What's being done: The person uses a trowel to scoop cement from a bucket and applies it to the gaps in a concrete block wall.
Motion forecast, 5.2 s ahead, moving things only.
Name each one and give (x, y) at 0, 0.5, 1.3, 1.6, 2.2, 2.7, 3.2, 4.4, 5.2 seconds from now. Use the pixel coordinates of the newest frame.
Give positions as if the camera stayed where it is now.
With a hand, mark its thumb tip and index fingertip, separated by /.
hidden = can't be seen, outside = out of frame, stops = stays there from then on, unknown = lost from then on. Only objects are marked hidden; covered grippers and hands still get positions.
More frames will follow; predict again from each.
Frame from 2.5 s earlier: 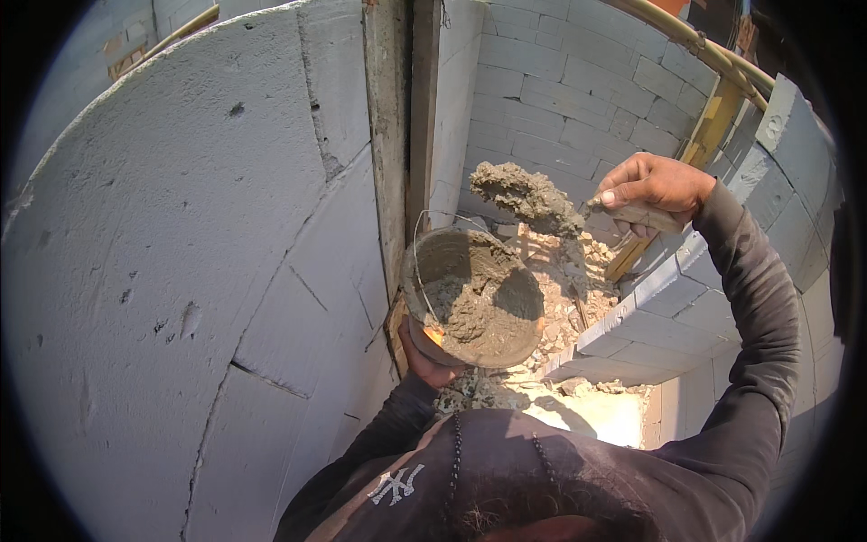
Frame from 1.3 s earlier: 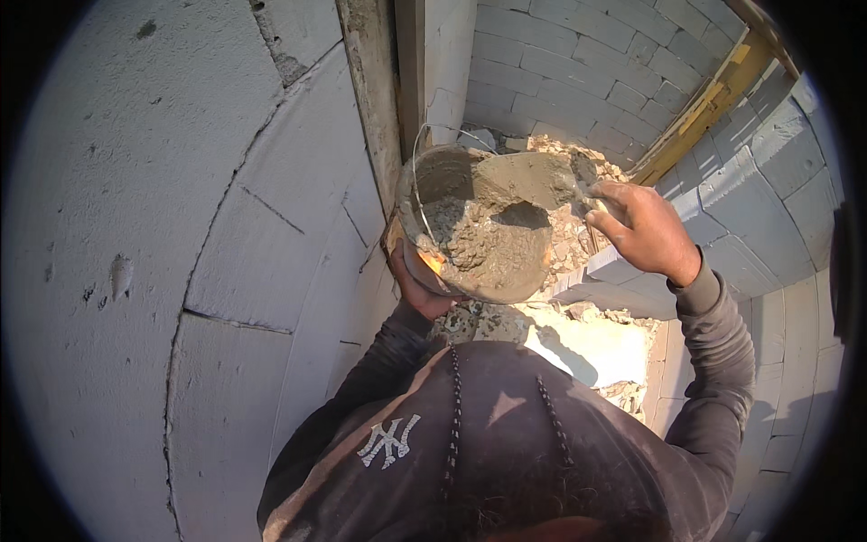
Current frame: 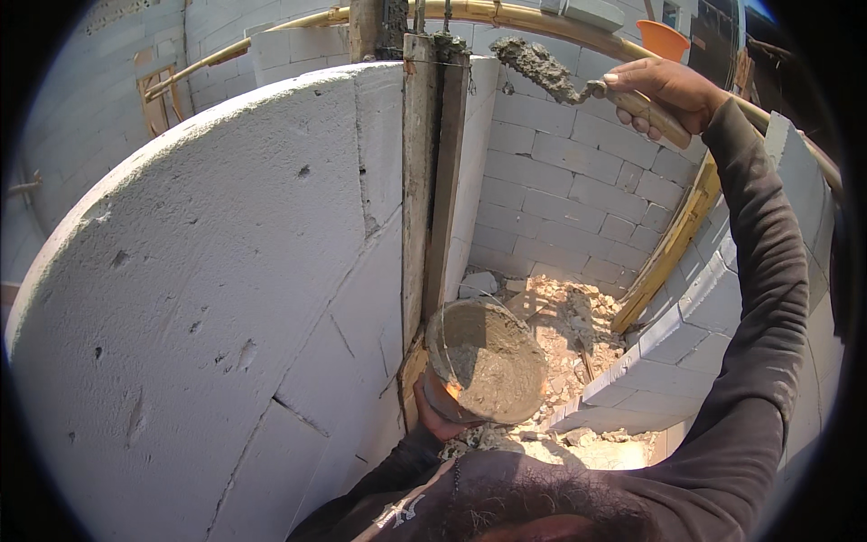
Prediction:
wooden-handled trowel: (585, 92) (496, 12) (610, 408) (606, 431) (567, 407) (492, 426) (458, 483) (482, 478) (528, 402)
cement-coated bucket with wire handle: (484, 363) (483, 362) (537, 402) (556, 431) (499, 429) (445, 449) (429, 486) (459, 486) (466, 446)
left hand: (416, 375)/(464, 364) (419, 395)/(460, 359) (484, 402)/(520, 411) (491, 435)/(526, 453) (458, 442)/(466, 446) (429, 470)/(418, 454) (421, 514)/(397, 500) (466, 517)/(428, 507) (484, 480)/(484, 475)
right hand: (608, 83)/(603, 97) (495, 26)/(501, 27) (618, 412)/(606, 411) (604, 430)/(595, 430) (565, 422)/(558, 415) (509, 446)/(507, 432) (463, 490)/(473, 491) (493, 476)/(491, 466) (559, 392)/(541, 398)

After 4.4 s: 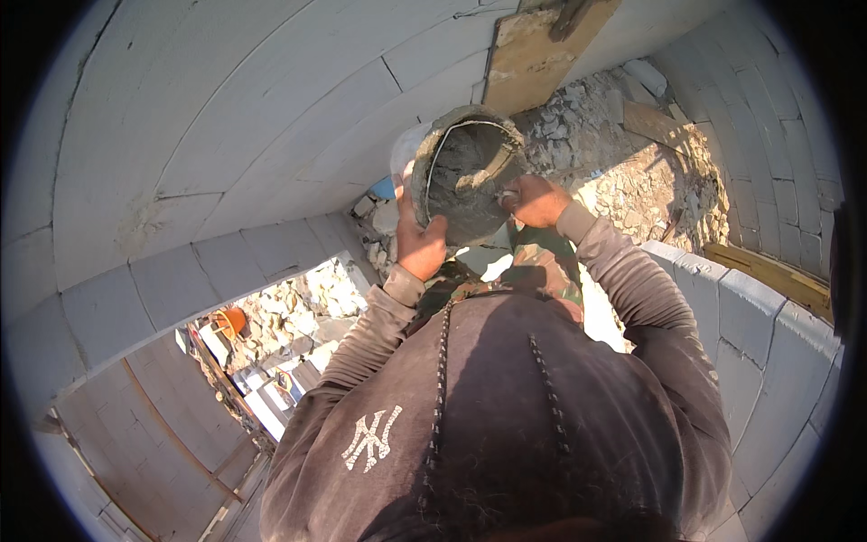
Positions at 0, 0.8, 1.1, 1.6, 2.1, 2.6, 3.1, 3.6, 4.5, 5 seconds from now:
wooden-handled trowel: (496, 198) (612, 150) hidden hidden hidden hidden (582, 107) (576, 149) (606, 157) hidden
cement-coated bucket with wire handle: (463, 175) (509, 143) (474, 162) (460, 189) (419, 216) (423, 216) (486, 149) (529, 125) (534, 116) (439, 187)
left hand: (438, 215)/(415, 172) (493, 193)/(498, 190) (465, 201)/(464, 191) (450, 229)/(435, 220) (414, 256)/(407, 247) (421, 251)/(412, 241) (464, 212)/(448, 197) (498, 189)/(481, 155) (495, 172)/(504, 173) (436, 222)/(435, 215)
right hand: (506, 205)/(515, 196) (651, 180)/(627, 167) unknown

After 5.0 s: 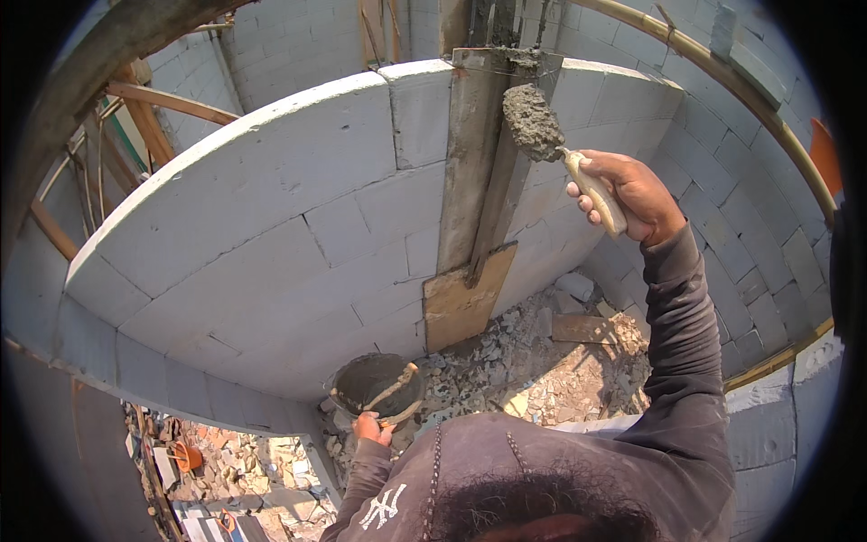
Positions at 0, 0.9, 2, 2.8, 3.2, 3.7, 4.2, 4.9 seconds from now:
wooden-handled trowel: (558, 149) (489, 209) (476, 321) (539, 51) (439, 332) (444, 372) (482, 323) (531, 41)
cement-coated bucket with wire handle: (377, 390) (374, 402) (393, 358) (358, 428) (384, 376) (433, 347) (404, 354) (362, 414)
left hand: (372, 412)/(373, 408) (364, 430)/(348, 422) (379, 380)/(375, 375) (346, 447)/(347, 447) (367, 402)/(363, 403) (407, 373)/(408, 363) (386, 380)/(383, 376) (352, 434)/(342, 431)
right hand: (587, 160)/(569, 163) (502, 256)/(501, 235) (514, 334)/(496, 323) (527, 82)/(544, 61) (466, 361)/(457, 338) (457, 379)/(451, 371) (519, 338)/(500, 324) (525, 65)/(539, 48)

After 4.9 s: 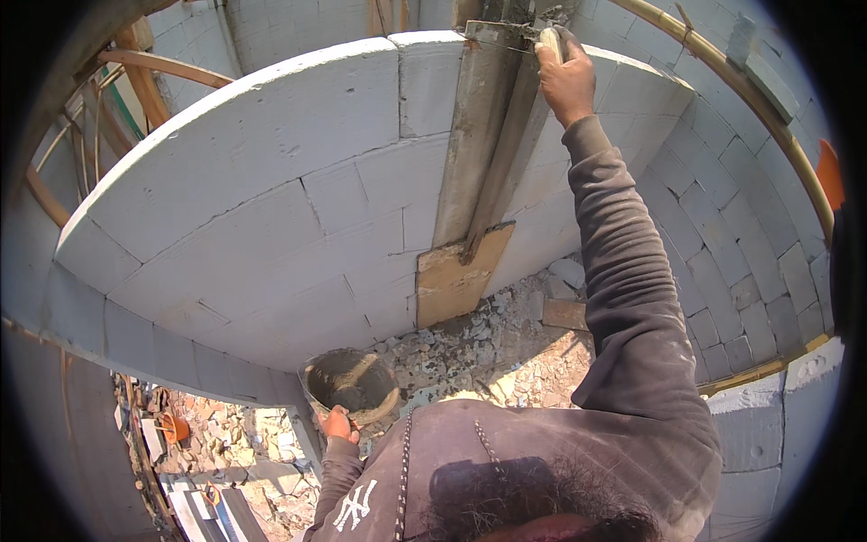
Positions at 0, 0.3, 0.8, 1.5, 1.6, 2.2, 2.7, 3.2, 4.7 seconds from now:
wooden-handled trowel: (549, 26) (456, 273) (447, 302) (434, 334) (445, 326) (542, 10) (531, 150) (426, 299) (465, 308)
cement-coated bucket with wire handle: (349, 388) (375, 348) (409, 313) (424, 304) (405, 306) (339, 391) (360, 359) (414, 300) (452, 290)
left hand: (338, 408)/(329, 404) (360, 376)/(350, 373) (384, 344)/(382, 341) (393, 337)/(393, 333) (379, 333)/(372, 327) (332, 411)/(329, 408) (348, 387)/(341, 387) (397, 346)/(390, 333) (415, 324)/(416, 279)
right hand: (541, 48)/(555, 33) (482, 312)/(473, 284) (462, 330)/(455, 305) (457, 349)/(444, 338) (473, 341)/(457, 327) (539, 26)/(535, 21) (527, 200)/(532, 165) (432, 320)/(428, 299) (478, 328)/(465, 314)

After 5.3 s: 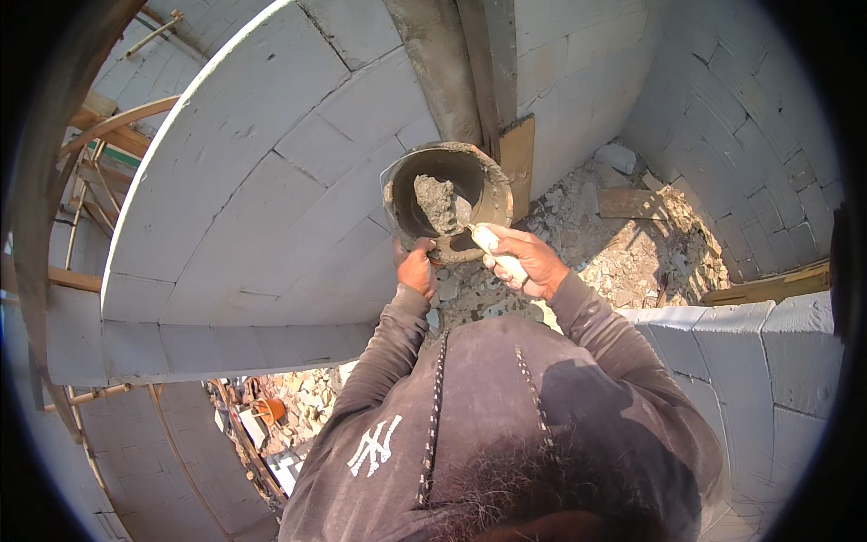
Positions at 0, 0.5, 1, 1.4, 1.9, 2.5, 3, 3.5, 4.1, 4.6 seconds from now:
wooden-handled trowel: (466, 225) outside outside (449, 213) (448, 251) (442, 240) (443, 259) outside outside outside
cement-coated bucket with wire handle: (446, 201) (403, 288) (390, 281) (391, 237) (404, 232) (407, 224) (435, 235) (392, 345) (407, 370) (418, 389)
left hand: (428, 240)/(420, 229) (401, 311)/(404, 306) (391, 315)/(392, 316) (390, 283)/(377, 270) (403, 279)/(388, 263) (409, 278)/(378, 249) (420, 280)/(410, 267) (395, 360)/(395, 357) (418, 398)/(418, 398) (422, 401)/(424, 400)
right hand: (496, 247)/(480, 228) outside (490, 34)/outside (480, 246)/(470, 224) (482, 267)/(451, 248) (461, 260)/(445, 234) (474, 264)/(454, 255) (533, 36)/outside outside outside

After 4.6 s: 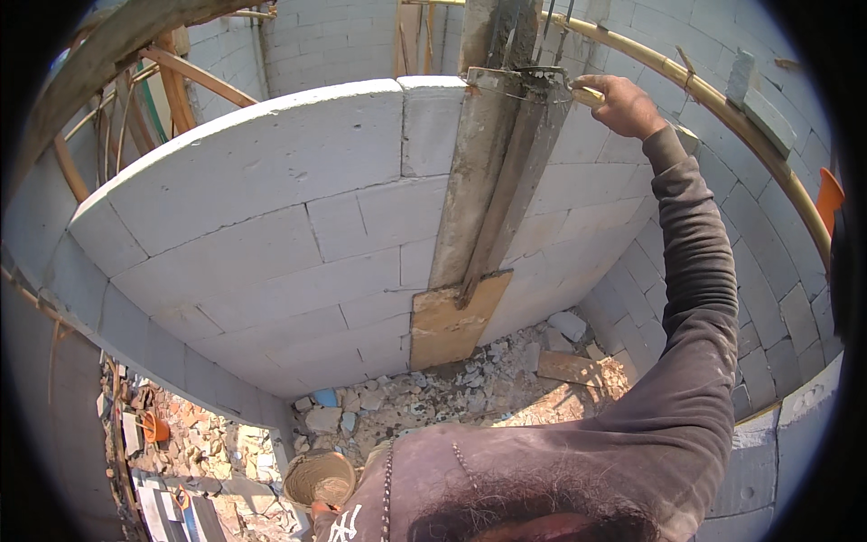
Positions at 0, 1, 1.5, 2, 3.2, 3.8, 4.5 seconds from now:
wooden-handled trowel: (572, 89) (607, 120) (595, 136) (583, 153) (451, 480) (450, 501) (481, 475)
cement-coated bucket with wire handle: (320, 478) (331, 497) (329, 497) (351, 538) (220, 458) hidden hidden
left hand: (321, 491)/(322, 490) (320, 503)/(324, 503) (329, 516)/(332, 513) outside (212, 469)/(218, 469) (287, 407)/(287, 403) (376, 274)/(341, 241)
right hand: (598, 104)/(575, 79) (602, 116)/(596, 105) unknown

